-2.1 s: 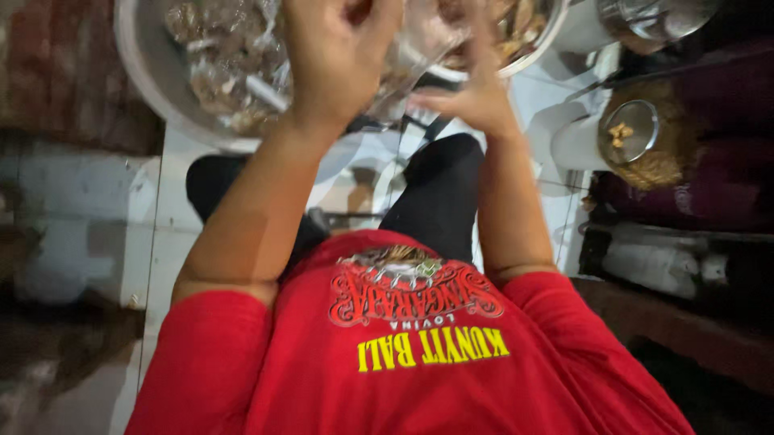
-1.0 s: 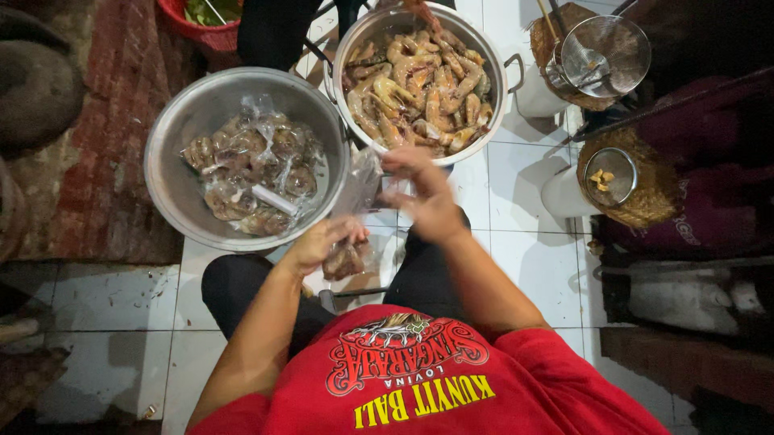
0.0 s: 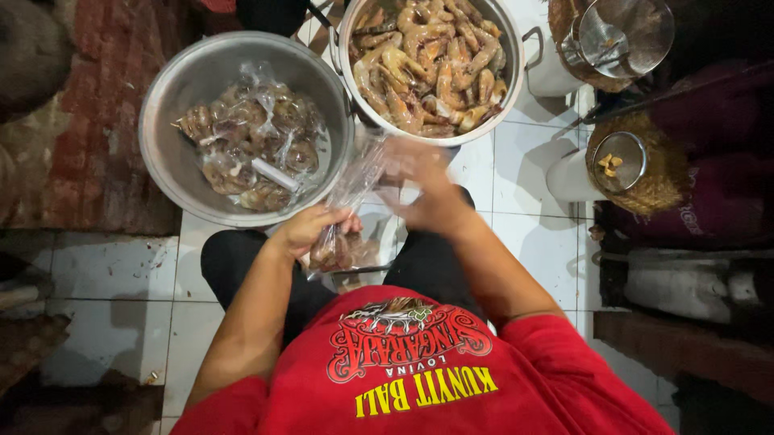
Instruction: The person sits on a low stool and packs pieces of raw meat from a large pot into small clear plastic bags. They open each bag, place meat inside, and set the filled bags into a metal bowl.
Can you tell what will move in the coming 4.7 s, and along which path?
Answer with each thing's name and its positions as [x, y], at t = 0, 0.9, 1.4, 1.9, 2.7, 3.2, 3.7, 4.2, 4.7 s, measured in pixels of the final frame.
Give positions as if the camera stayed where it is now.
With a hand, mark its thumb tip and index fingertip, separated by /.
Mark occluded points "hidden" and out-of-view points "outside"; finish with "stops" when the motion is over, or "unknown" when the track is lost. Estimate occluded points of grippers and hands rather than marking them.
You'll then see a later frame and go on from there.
clear plastic bag of raw meat: [339, 244] [359, 227] [405, 218] [401, 217] [360, 216] [363, 226] [350, 207] [343, 223] [346, 223]
left hand: [345, 214]/[347, 227] [346, 193]/[351, 184] [378, 232]/[398, 212] [376, 243]/[383, 221] [356, 224]/[346, 202] [359, 233]/[357, 219] [355, 223]/[342, 216] [346, 224]/[337, 211] [352, 221]/[343, 198]
right hand: [396, 179]/[395, 155] [350, 214]/[342, 218] [387, 209]/[375, 195] [388, 196]/[381, 196] [357, 210]/[357, 200] [361, 210]/[371, 199] [364, 215]/[369, 208] [352, 229]/[351, 214] [365, 219]/[358, 213]

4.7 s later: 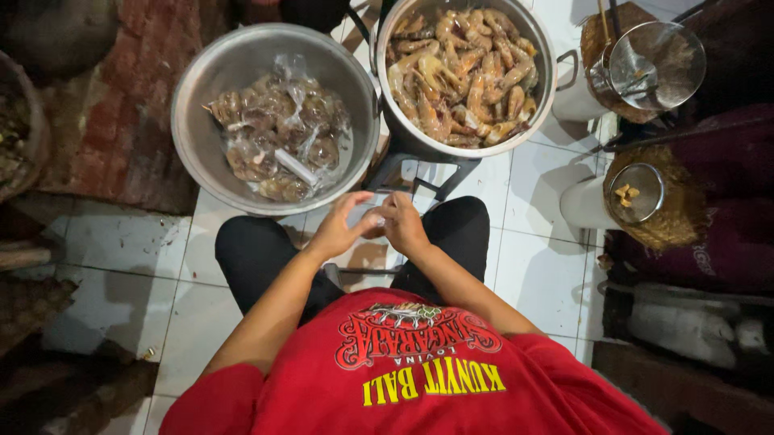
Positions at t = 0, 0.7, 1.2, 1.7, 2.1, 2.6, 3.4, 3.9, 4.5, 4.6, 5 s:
clear plastic bag of raw meat: [375, 220] [355, 223] [236, 104] [246, 51] [246, 51] [246, 51] [246, 51] [246, 51] [246, 51] [246, 51] hidden
white roll of plastic bags: [296, 167] [296, 167] [296, 167] [296, 167] [279, 162] [346, 195] [348, 208] [352, 211] [348, 211] [351, 210] [345, 183]
left hand: [373, 221]/[368, 198] [375, 225]/[377, 215] [270, 117]/[250, 103] [298, 160]/[287, 152] [289, 162]/[277, 162] [346, 211]/[330, 184] [345, 208]/[353, 195] [352, 215]/[348, 196] [351, 216]/[356, 196] [353, 214]/[364, 197] [354, 184]/[353, 162]
right hand: [384, 221]/[379, 215] [383, 217]/[380, 211] [385, 228]/[382, 213] [392, 238]/[391, 227] [384, 235]/[381, 224] [356, 213]/[360, 207] [356, 216]/[359, 205] [362, 216]/[364, 212] [366, 212]/[367, 207] [368, 212]/[367, 208] [441, 168]/[440, 168]

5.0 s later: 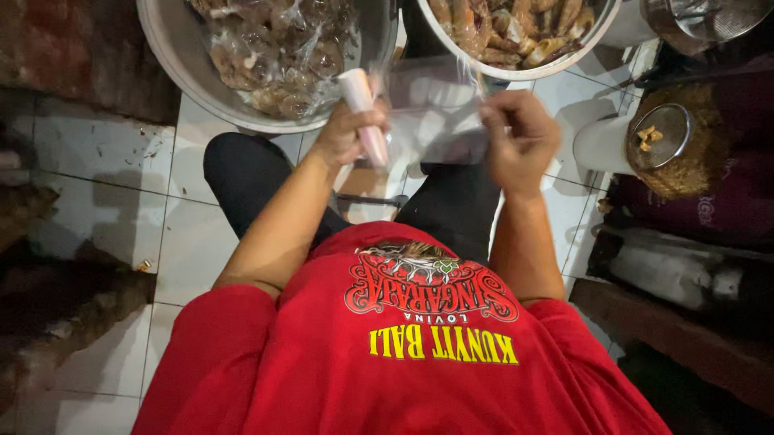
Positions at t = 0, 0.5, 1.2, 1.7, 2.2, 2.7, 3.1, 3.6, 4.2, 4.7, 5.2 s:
white roll of plastic bags: [364, 117] [308, 66] [293, 82] stops
clear plastic bag: [433, 111] [477, 86] [436, 121] [422, 112] [415, 123] [412, 115] [405, 146] [410, 131] [407, 148] [391, 171] [417, 124]
left hand: [374, 119]/[373, 90] [332, 62]/[319, 53] [385, 84]/[386, 74] [410, 111]/[408, 104] [404, 112]/[408, 105] [408, 117]/[397, 93] [412, 123]/[405, 94] [392, 96]/[401, 119] [393, 100]/[404, 121] [386, 96]/[393, 125] [406, 121]/[409, 105]
right hand: [488, 109]/[489, 109] [560, 94]/[568, 92] [491, 115]/[496, 98] [411, 121]/[418, 113] [407, 124]/[413, 117] [435, 112]/[427, 114] [427, 122]/[424, 122] [443, 105]/[433, 120] [417, 123]/[421, 120] [381, 119]/[400, 128] [423, 87]/[456, 107]

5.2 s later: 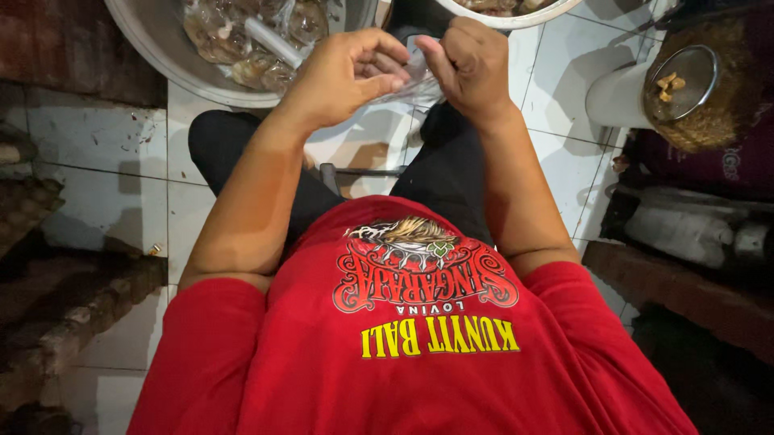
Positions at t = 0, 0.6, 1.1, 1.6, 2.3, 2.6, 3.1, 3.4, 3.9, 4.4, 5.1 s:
clear plastic bag: [411, 82] [410, 73] [304, 76] [361, 72] [395, 89] [357, 72] [377, 74] [394, 75] [430, 74] [418, 75] [417, 112]
left hand: [399, 80]/[401, 61] [405, 92]/[402, 66] [156, 7]/outside [187, 13]/outside [293, 39]/[276, 14] [185, 2]/outside [222, 29]/[204, 7] [264, 19]/outside [431, 87]/[429, 57] [421, 80]/[399, 42] [408, 82]/[407, 100]
right hand: [416, 37]/[456, 60] [410, 107]/[403, 71] [434, 114]/[437, 102] [489, 45]/[494, 36] [508, 32]/[511, 34] [500, 50]/[517, 11] [523, 40]/[533, 31] [529, 36]/[541, 23] [462, 68]/[459, 50] [413, 92]/[423, 89] [410, 60]/[429, 70]

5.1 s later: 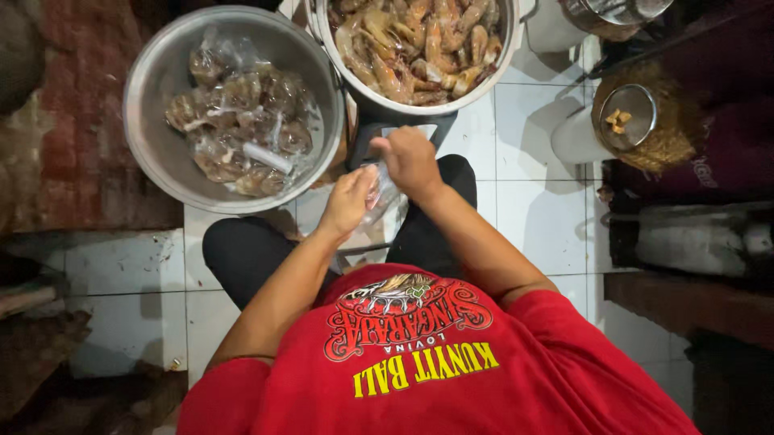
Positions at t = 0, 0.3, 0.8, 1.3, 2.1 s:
clear plastic bag: [382, 191] [372, 190] [370, 192] [357, 171] [351, 170]
left hand: [371, 169]/[374, 182] [364, 183]/[368, 171] [368, 186]/[369, 169] [360, 168]/[347, 154] [332, 158]/[321, 137]
right hand: [365, 154]/[382, 158] [365, 165]/[386, 164] [366, 164]/[381, 157] [374, 152]/[372, 155] [369, 168]/[370, 146]

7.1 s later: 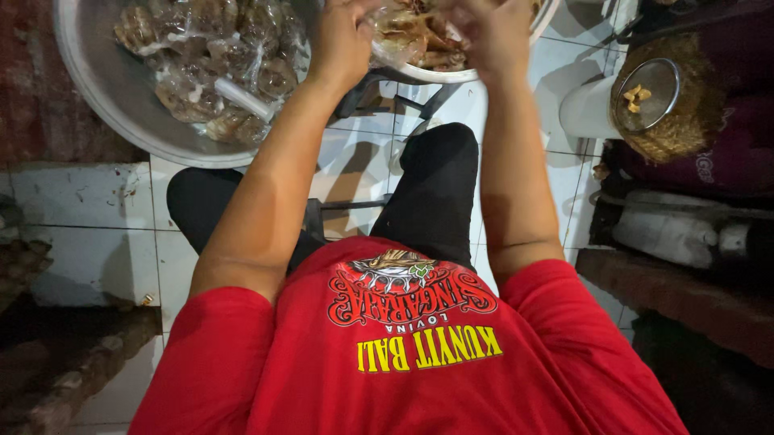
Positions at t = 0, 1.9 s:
clear plastic bag: [399, 34] [408, 18]
left hand: [369, 22]/[377, 5] [385, 15]/outside
right hand: [448, 4]/outside outside

